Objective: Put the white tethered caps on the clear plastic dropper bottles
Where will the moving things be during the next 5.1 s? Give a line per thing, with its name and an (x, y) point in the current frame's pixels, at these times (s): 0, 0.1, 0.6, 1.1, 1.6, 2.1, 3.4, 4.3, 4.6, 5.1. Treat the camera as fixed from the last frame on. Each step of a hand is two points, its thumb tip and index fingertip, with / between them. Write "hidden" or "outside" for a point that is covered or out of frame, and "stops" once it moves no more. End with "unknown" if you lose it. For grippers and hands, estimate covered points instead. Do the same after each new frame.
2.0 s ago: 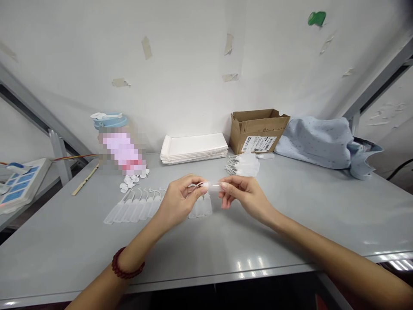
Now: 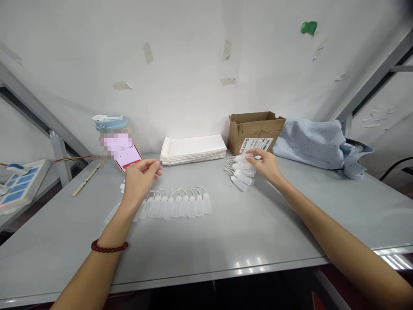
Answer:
clear plastic dropper bottle: (207, 204) (207, 204) (207, 204) (207, 204) (207, 205) (212, 195) (210, 190) (218, 195) stops
small white cap: hidden hidden hidden hidden (150, 175) (185, 176) (202, 185) (207, 190) (208, 188) (210, 193)
left hand: (160, 162)/(161, 162) (155, 161)/(156, 161) (140, 170)/(141, 169) (147, 176)/(153, 171) (150, 178)/(155, 175) (186, 175)/(188, 173) (207, 186)/(207, 184) (209, 193)/(210, 182) (210, 188)/(211, 186) (215, 193)/(214, 189)
right hand: (248, 157)/(246, 154) (249, 156)/(247, 155) (241, 159)/(238, 158) (207, 216)/(202, 195) (205, 226)/(201, 194) (213, 204)/(205, 183) (227, 198)/(204, 193) (228, 205)/(217, 191) (215, 191)/(218, 192) (215, 191)/(220, 192)

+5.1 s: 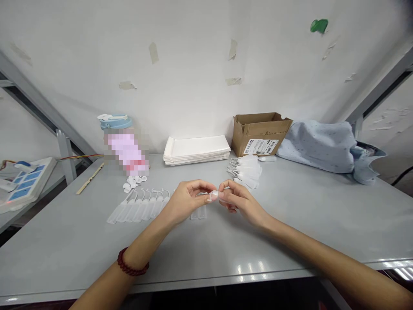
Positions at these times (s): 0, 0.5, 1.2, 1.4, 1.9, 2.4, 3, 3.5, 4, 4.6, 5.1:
clear plastic dropper bottle: (221, 197) (225, 197) (224, 198) (222, 195) (220, 192) (220, 189) (222, 193) (219, 195) (246, 157) hidden hidden
small white cap: (214, 195) (216, 196) (216, 196) (215, 194) (211, 192) (210, 189) (212, 193) (211, 195) (240, 155) hidden hidden
left hand: (218, 196)/(217, 192) (218, 200)/(221, 198) (218, 199)/(221, 200) (217, 197)/(222, 195) (215, 190)/(215, 204) (214, 190)/(214, 197) (210, 195)/(215, 196) (212, 198)/(213, 200) (181, 170)/(180, 166) (138, 175)/(139, 177) (150, 178)/(149, 177)
right hand: (218, 193)/(223, 195) (219, 196)/(224, 196) (221, 196)/(226, 194) (221, 195)/(226, 190) (223, 197)/(216, 190) (222, 192)/(215, 186) (221, 194)/(215, 195) (220, 197)/(213, 194) (248, 160)/(243, 154) (231, 179)/(226, 174) (201, 236)/(201, 194)

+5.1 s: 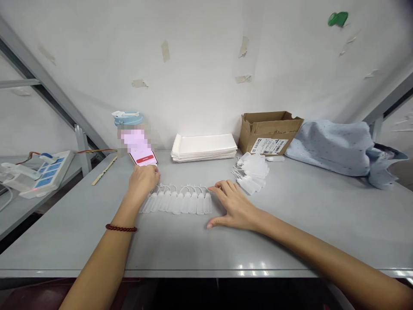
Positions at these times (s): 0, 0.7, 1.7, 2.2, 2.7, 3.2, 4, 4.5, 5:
clear plastic dropper bottle: (208, 203) (213, 201) (220, 191) (223, 192) (225, 191) (223, 187) (225, 189) stops
small white cap: hidden (161, 169) (212, 178) (214, 184) (219, 186) (216, 186) (219, 187) (221, 188) (221, 190)
left hand: (158, 173)/(157, 172) (167, 172)/(167, 171) (215, 177)/(217, 179) (218, 183)/(216, 182) (219, 188)/(221, 189) (219, 183)/(214, 183) (222, 186)/(222, 191) (222, 188)/(223, 191) (224, 189)/(222, 198)
right hand: (207, 230)/(207, 190) (211, 216)/(208, 191) (223, 199)/(212, 174) (235, 197)/(213, 178) (237, 201)/(213, 182) (239, 200)/(216, 186) (224, 193)/(221, 187) (224, 192)/(220, 190) (227, 191)/(223, 187)

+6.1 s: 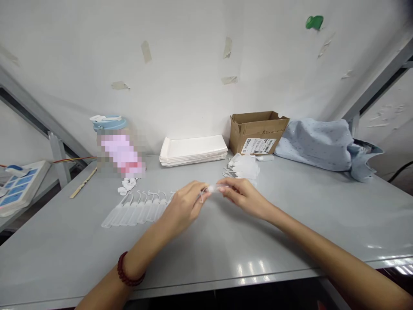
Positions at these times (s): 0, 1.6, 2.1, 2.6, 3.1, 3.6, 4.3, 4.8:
clear plastic dropper bottle: (191, 216) (191, 216) (188, 212) (198, 205) (209, 191) (208, 189) (210, 191) (210, 194)
small white cap: hidden hidden (163, 178) (170, 182) (179, 176) (202, 182) (206, 189) (204, 191)
left hand: (207, 194)/(210, 190) (138, 182)/(133, 187) (163, 177)/(160, 184) (167, 181)/(168, 181) (179, 177)/(180, 175) (205, 182)/(206, 181) (206, 189)/(207, 187) (207, 193)/(207, 194)
right hand: (221, 185)/(217, 190) (226, 186)/(231, 192) (185, 229)/(190, 198) (197, 218)/(197, 194) (215, 201)/(206, 182) (212, 198)/(206, 181) (211, 197)/(209, 184) (209, 198)/(208, 188)

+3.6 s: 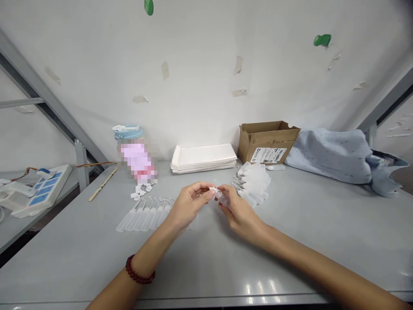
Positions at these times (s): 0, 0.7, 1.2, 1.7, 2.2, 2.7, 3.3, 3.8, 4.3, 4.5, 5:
clear plastic dropper bottle: (221, 197) (223, 200) (223, 202) (222, 202) (221, 199) (222, 198) (220, 199) (226, 187) (253, 165) (254, 165) hidden
small white cap: (213, 190) (217, 197) (215, 199) (216, 201) (214, 197) (215, 196) (214, 197) (219, 186) (247, 164) (247, 164) hidden
left hand: (216, 190)/(217, 189) (217, 197)/(218, 195) (218, 201)/(218, 202) (218, 201)/(219, 207) (216, 196)/(216, 201) (215, 197)/(215, 203) (215, 196)/(213, 208) (206, 187)/(206, 185) (172, 173)/(170, 169) (164, 171)/(163, 169) (142, 189)/(141, 190)
right hand: (222, 206)/(216, 189) (222, 205)/(220, 192) (219, 207)/(218, 196) (218, 208)/(218, 197) (220, 200)/(218, 200) (221, 200)/(219, 200) (220, 202)/(218, 200) (228, 189)/(226, 188) (255, 165)/(251, 162) (257, 164)/(253, 162) (211, 215)/(208, 201)

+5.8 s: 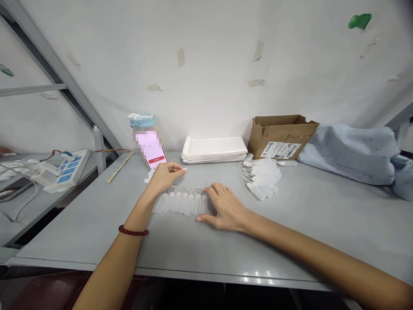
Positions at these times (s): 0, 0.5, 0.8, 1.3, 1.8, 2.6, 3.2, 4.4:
clear plastic dropper bottle: (203, 205) (215, 201) (233, 196) (236, 193) (234, 193) (239, 191) stops
small white cap: (185, 168) (201, 175) (219, 177) (225, 183) (222, 187) (225, 191) (226, 193) (228, 194)
left hand: (188, 171)/(185, 173) (204, 174)/(202, 178) (221, 176)/(221, 182) (227, 182)/(227, 187) (224, 185)/(221, 190) (228, 190)/(226, 203) (230, 194)/(228, 204) (228, 195)/(222, 210)
right hand: (197, 221)/(203, 195) (206, 217)/(208, 191) (223, 212)/(222, 182) (228, 207)/(225, 182) (234, 201)/(225, 186) (236, 194)/(230, 187) (236, 196)/(228, 193) (236, 198)/(231, 195)

